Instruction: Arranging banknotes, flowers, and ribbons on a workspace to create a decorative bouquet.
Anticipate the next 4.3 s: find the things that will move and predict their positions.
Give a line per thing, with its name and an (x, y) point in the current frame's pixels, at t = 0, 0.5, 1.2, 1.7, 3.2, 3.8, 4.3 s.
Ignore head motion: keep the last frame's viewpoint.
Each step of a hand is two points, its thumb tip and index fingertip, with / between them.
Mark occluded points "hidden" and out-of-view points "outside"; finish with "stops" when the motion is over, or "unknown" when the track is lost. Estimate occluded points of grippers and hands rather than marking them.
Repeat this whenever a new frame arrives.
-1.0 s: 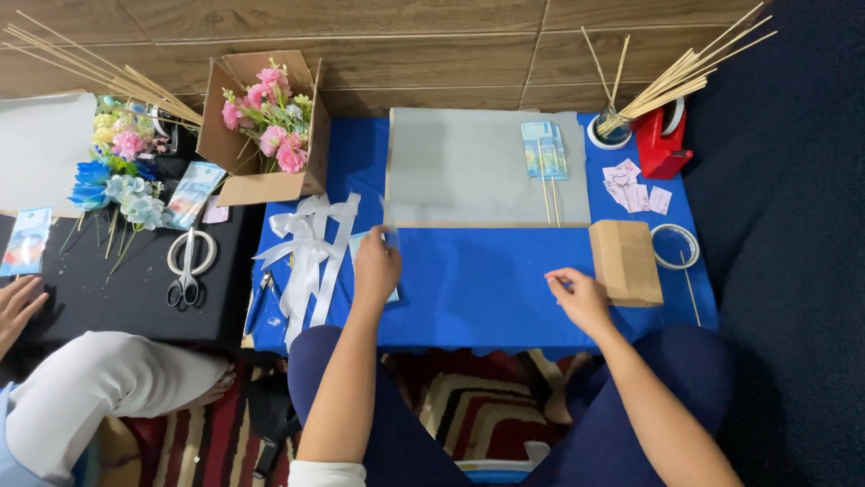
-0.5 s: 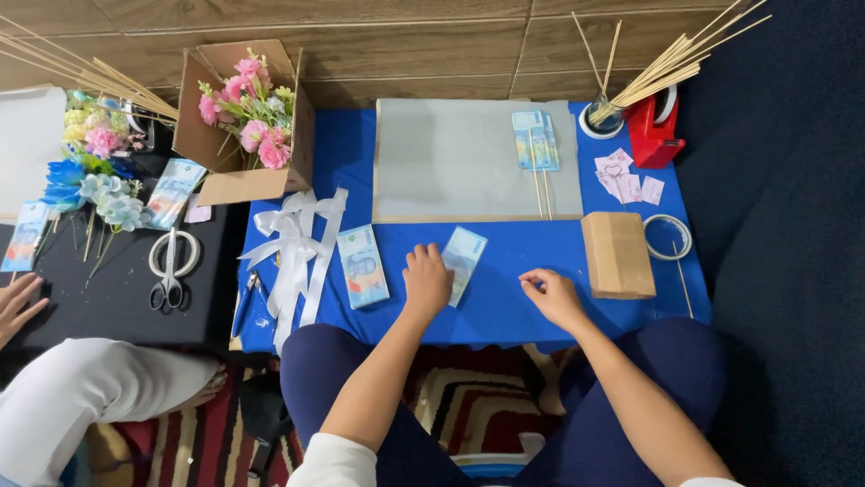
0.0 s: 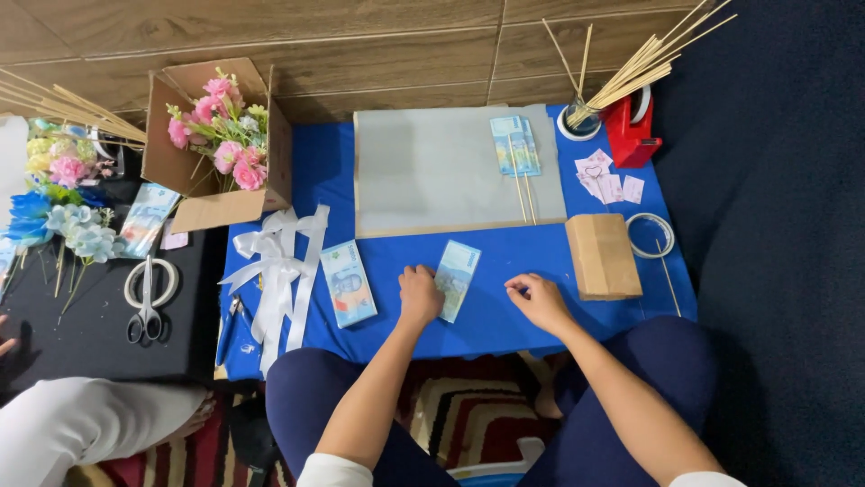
blue banknote: (456, 280) (469, 259) (454, 259) stops
thin bamboo skewer: hidden hidden hidden hidden (661, 83) (626, 205) (670, 217)
left hand: (435, 293)/(428, 279) (448, 269)/(460, 247) (451, 270)/(443, 251) (453, 268)/(442, 249) (453, 271)/(443, 251) (454, 277)/(442, 257) (453, 279)/(443, 259)
right hand: (509, 290)/(506, 286) (525, 276)/(522, 273) (659, 108)/(662, 101) (655, 74)/(658, 75) (693, 70)/(706, 65) (686, 178)/(686, 163) (696, 176)/(692, 157)

